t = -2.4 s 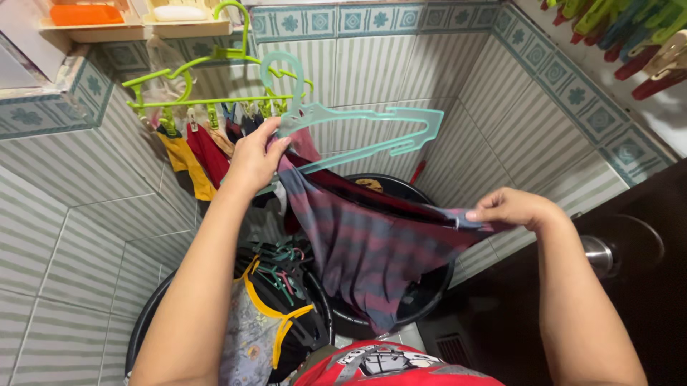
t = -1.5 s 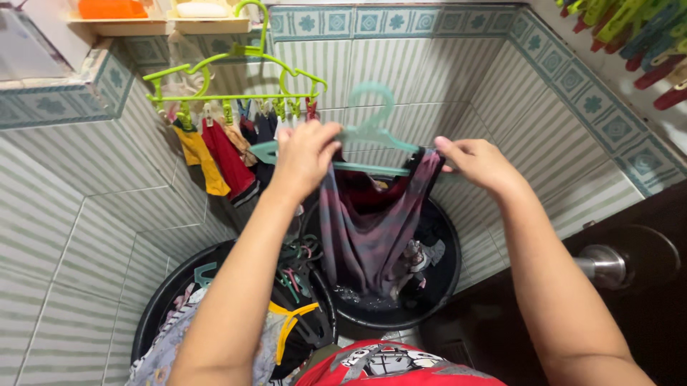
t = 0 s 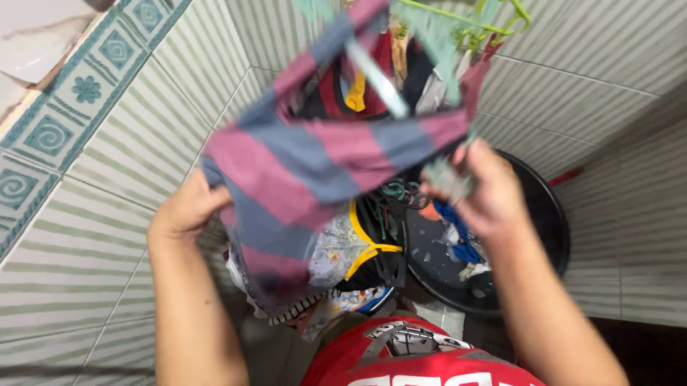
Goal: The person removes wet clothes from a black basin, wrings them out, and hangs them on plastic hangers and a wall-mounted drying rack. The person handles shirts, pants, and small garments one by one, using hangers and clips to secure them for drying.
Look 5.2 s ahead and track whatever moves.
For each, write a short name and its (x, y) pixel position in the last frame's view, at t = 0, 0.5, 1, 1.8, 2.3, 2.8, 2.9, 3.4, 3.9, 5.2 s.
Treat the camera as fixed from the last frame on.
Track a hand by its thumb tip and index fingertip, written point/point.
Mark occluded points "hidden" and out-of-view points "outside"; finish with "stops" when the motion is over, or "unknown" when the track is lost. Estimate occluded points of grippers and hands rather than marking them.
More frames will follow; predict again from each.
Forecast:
pink and grey striped tank top: (311, 172) (307, 243) (313, 231) stops
translucent teal hanger: (424, 70) (368, 196) (370, 186) stops
lime green clip hanger with small garments: (451, 27) (451, 27) (451, 27) (451, 27) (451, 27) (451, 27) (451, 27) (451, 27) (433, 6) (427, 8)
small bright pink garment: hidden (496, 221) (496, 221) (533, 213) (582, 199) (506, 184) (500, 178) (456, 142) (346, 99) (340, 81)
left hand: (238, 190)/(242, 154) (294, 238)/(272, 195) (440, 239)/(442, 219) (463, 251)/(466, 235) (569, 230)/(571, 204) (529, 155)/(530, 140) (523, 153)/(518, 132) (461, 113)/(446, 121) (359, 47)/(359, 49) (339, 47)/(338, 39)
right hand: (481, 148)/(463, 160) (405, 242)/(399, 251) (478, 268)/(486, 268) (571, 209)/(576, 209) outside (559, 153)/(538, 169) (540, 146)/(527, 151) (473, 115)/(470, 120) outside (354, 32)/(356, 8)

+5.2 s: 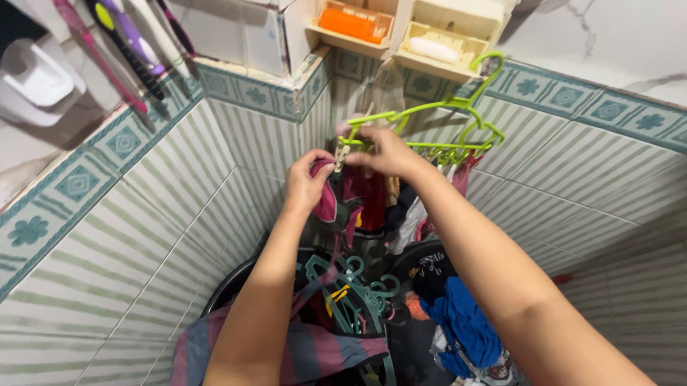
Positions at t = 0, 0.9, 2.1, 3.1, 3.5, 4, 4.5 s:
lime green clip hanger with small garments: (424, 145) (505, 157) (301, 229) (345, 343) (364, 330) stops
small bright pink garment: (331, 198) (363, 197) (78, 185) (303, 284) (319, 280) stops
blue shirt: (464, 320) (464, 320) (464, 320) (464, 320) (464, 320) (491, 324) (581, 325)
left hand: (332, 167)/(331, 160) (354, 218)/(308, 175) (207, 282)/(208, 272) outside/(294, 356) (436, 362)/(433, 333) outside/(449, 367) (506, 365)/(475, 293)
right hand: (349, 159)/(352, 135) (589, 110)/(608, 108) unknown

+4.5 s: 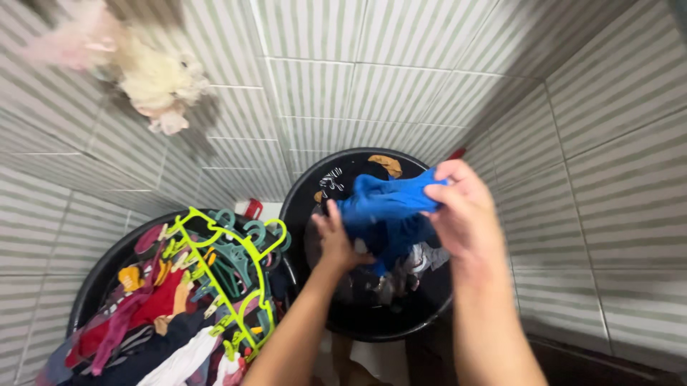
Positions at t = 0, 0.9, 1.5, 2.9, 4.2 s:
blue shirt: (389, 209) (412, 276) (414, 278) (406, 311) (389, 299)
left hand: (373, 262)/(329, 202) (477, 201)/(487, 124) (366, 131)/(390, 137) (570, 155)/(640, 43) (358, 158)/(376, 136)
right hand: (433, 189)/(440, 178) (484, 158)/(495, 148) (518, 313)/(526, 253) unknown

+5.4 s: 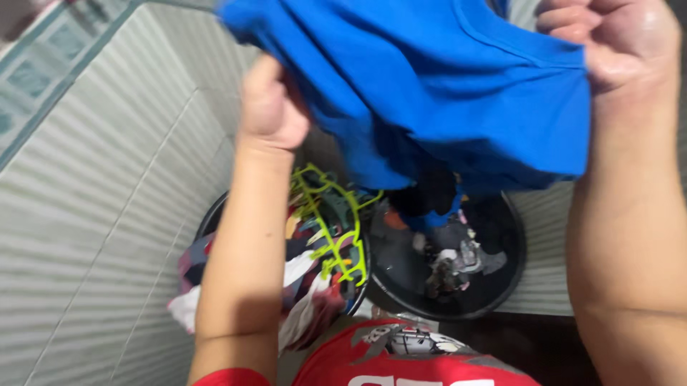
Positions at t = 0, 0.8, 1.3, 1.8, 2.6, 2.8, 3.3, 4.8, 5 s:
blue shirt: (429, 96) (267, 260) (270, 251) (309, 208) stops
black plastic hanger: hidden (329, 213) (353, 219) stops
grey garment: (488, 262) (488, 262) (488, 262) (488, 262) (488, 262) (475, 262) (492, 256) (582, 190) (544, 182)
small grey patterned garment: (444, 273) (444, 273) (444, 273) (444, 273) (416, 265) (417, 269) (459, 262) hidden hidden
left hand: (282, 39)/(311, 17) (194, 277)/(174, 271) (344, 243)/(341, 223) (420, 277)/(420, 266) (415, 273)/(412, 259) (414, 276)/(413, 260) (464, 270)/(451, 238) (579, 227)/(578, 222) (555, 250)/(551, 245)
right hand: outside/(605, 6) (335, 213)/(327, 215) (395, 244)/(393, 245) (459, 296)/(463, 286) (445, 265)/(454, 265) (458, 263)/(479, 281) (503, 257)/(512, 244) (550, 153)/(524, 163) (496, 166)/(499, 184)

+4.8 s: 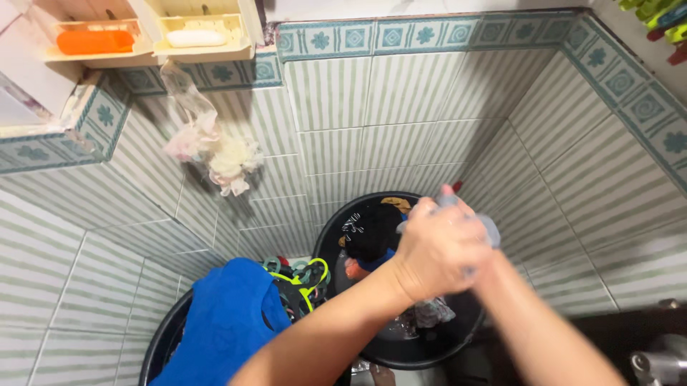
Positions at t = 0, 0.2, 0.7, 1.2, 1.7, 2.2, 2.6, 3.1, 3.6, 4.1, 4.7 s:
grey garment: (467, 223) (430, 221) (394, 276) (444, 251) (508, 234) (482, 224) (444, 229) (422, 226) (404, 233) (468, 265) (430, 289)
black hanger with star cutout: hidden hidden hidden outside outside (597, 57) (537, 127) (478, 107) (522, 86) (454, 128) (505, 130)
left hand: (480, 264)/(476, 260) (468, 294)/(463, 289) (446, 328)/(443, 322) (463, 300)/(457, 297) (526, 193)/(501, 194) (500, 153)/(466, 160) (441, 187)/(440, 176) (380, 245)/(379, 218) (382, 224)/(379, 209) (444, 258)/(440, 243) (437, 263)/(437, 264)
right hand: (426, 185)/(406, 203) (385, 210)/(397, 226) (385, 275)/(384, 269) (418, 214)/(418, 234) outside unknown

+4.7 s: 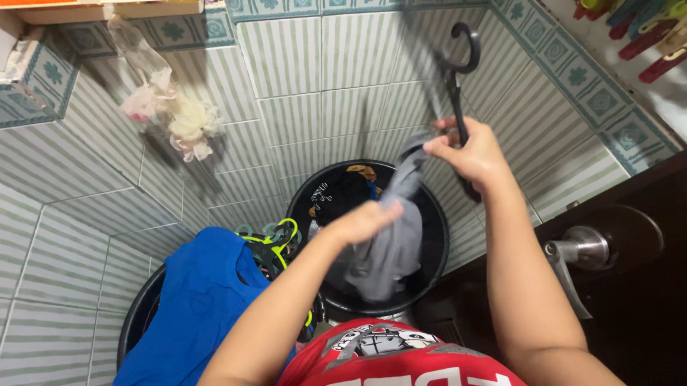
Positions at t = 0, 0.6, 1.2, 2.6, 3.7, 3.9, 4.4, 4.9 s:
grey garment: (389, 231) (377, 199) (353, 194) (384, 186) (344, 184) (357, 181) (357, 203) (358, 225)
black hanger with star cutout: (451, 91) (488, 113) (398, 127) (489, 36) (399, 137) (358, 131) (439, 97) (410, 111)
left hand: (395, 210)/(396, 214) (287, 183)/(314, 191) (318, 146)/(347, 147) (340, 244)/(341, 233) (271, 135)/(356, 138) (301, 149)/(367, 151) (279, 184)/(295, 191) (361, 199)/(373, 179)
right hand: (434, 142)/(444, 129) (470, 152)/(480, 165) (387, 185)/(393, 190) (459, 86)/(467, 92) (368, 190)/(378, 189) (361, 199)/(360, 193) (434, 139)/(444, 151) (400, 174)/(407, 165)

